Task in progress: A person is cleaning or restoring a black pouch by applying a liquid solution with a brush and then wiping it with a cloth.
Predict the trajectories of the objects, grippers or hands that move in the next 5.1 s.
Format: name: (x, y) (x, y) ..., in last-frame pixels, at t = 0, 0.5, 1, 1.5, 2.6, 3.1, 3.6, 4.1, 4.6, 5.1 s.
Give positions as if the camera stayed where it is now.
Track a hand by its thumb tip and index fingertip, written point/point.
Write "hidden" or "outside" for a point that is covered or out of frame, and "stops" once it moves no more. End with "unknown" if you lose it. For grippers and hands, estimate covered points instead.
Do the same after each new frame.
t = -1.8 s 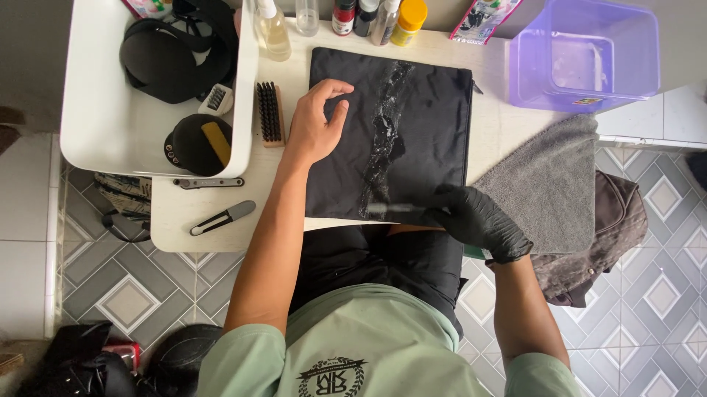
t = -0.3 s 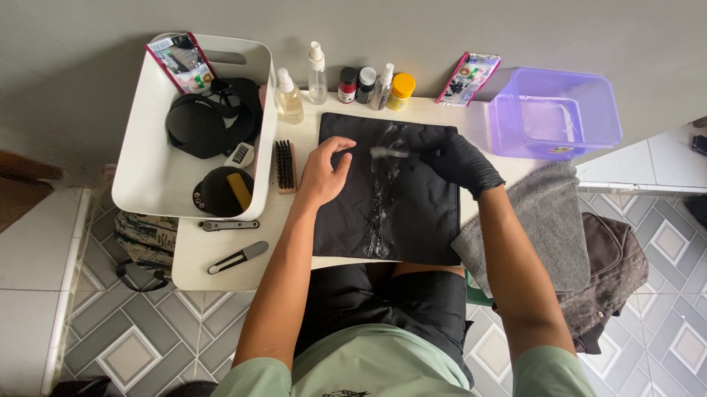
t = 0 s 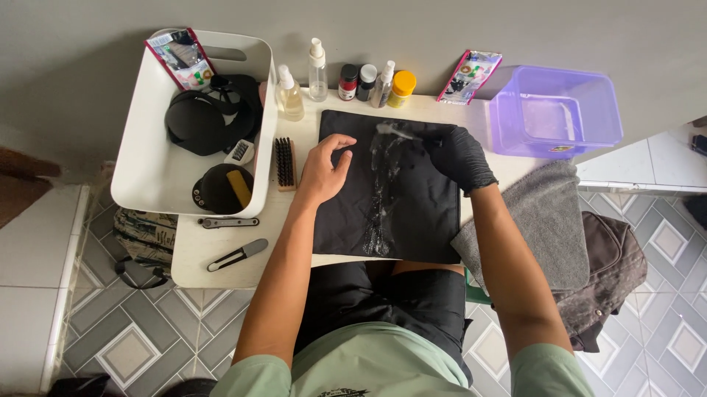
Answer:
clear toothbrush: (413, 137) (437, 139) (442, 145) (398, 206) (397, 231) (398, 245) (435, 193) (527, 153) (520, 155) (518, 154)
right hand: (415, 144)/(411, 138) (446, 156)/(442, 146) (444, 160)/(442, 147) (416, 206)/(410, 197) (414, 230)/(405, 222) (408, 244)/(397, 235) (451, 214)/(444, 205) (515, 171)/(508, 164) (511, 177)/(515, 168) (503, 178)/(514, 169)

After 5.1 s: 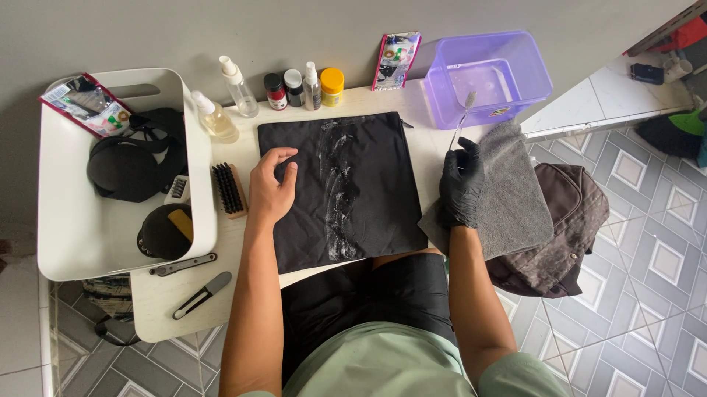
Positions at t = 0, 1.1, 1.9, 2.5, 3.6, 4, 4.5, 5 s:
gray microfiber cloth: (504, 194) (509, 195) (500, 270) (343, 222) (335, 201) (361, 181) (364, 192) (360, 240)
left hand: (291, 162)/(296, 152) (292, 162)/(297, 153) (288, 164)/(294, 155) (289, 165)/(296, 154) (288, 167)/(286, 170) (288, 167)/(288, 152) (289, 166)/(292, 146) (285, 162)/(292, 143)
right hand: (452, 152)/(460, 141) (485, 206)/(493, 215) (399, 236)/(397, 215) (318, 230)/(310, 188) (319, 187)/(296, 145) (355, 164)/(346, 119) (346, 196)/(335, 157) (351, 283)/(330, 270)

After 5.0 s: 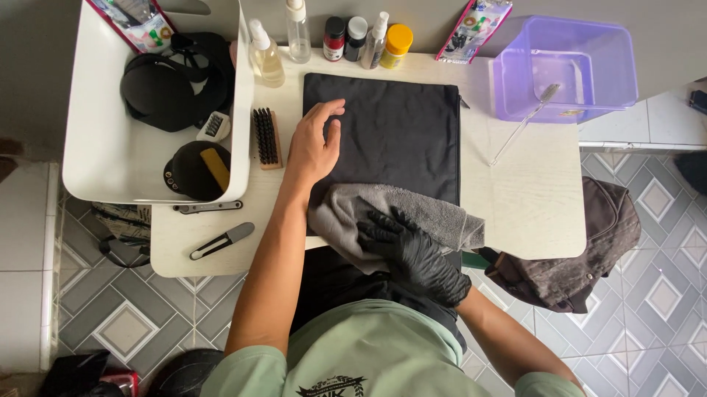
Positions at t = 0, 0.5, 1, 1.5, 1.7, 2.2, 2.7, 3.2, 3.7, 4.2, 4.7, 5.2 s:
clear toothbrush: (524, 124) (524, 124) (524, 124) (524, 124) (524, 124) (524, 124) (524, 124) (524, 124) (524, 124) (524, 124) (585, 75) (558, 91)
gray microfiber cloth: (392, 218) (411, 216) (392, 185) (396, 192) (421, 196) (437, 226) (502, 255) (639, 287) (543, 213) (531, 209) stops
left hand: (334, 120)/(344, 100) (334, 121)/(345, 102) (337, 123)/(346, 103) (358, 137)/(355, 135) (368, 138)/(364, 133) (373, 160)/(372, 152) (465, 199)/(458, 202) (569, 267)/(592, 240) (488, 251)/(497, 225) (423, 243)/(430, 232) (356, 249)/(360, 242) (355, 257)/(362, 247)
right hand: (376, 260)/(358, 243) (448, 220)/(435, 188) (414, 206)/(410, 167) (446, 198)/(453, 187) (495, 199)/(493, 193) (509, 242)/(495, 232) (558, 304)/(553, 275) outside (538, 170)/(568, 153) (518, 155)/(538, 141) (584, 96)/(577, 94) (569, 83)/(566, 98)

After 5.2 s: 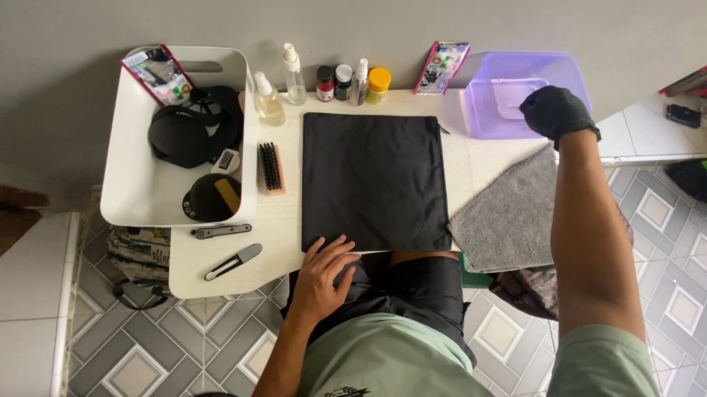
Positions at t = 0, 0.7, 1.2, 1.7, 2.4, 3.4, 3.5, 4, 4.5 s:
clear toothbrush: (520, 110) (368, 185) (336, 190) (326, 214) (319, 215) (340, 215) (339, 239) (352, 236) (361, 240)
left hand: (352, 266)/(358, 257) (315, 272)/(324, 264) (313, 267)/(320, 253) (310, 267)/(320, 254) (311, 266)/(318, 254) stops
right hand: (529, 103)/(530, 116) (398, 190)/(386, 179) (357, 204)/(350, 183) (356, 211)/(344, 204) (343, 221)/(333, 217) (363, 227)/(353, 217) (364, 236)/(354, 225) (376, 233)/(367, 226) (390, 237)/(384, 233)

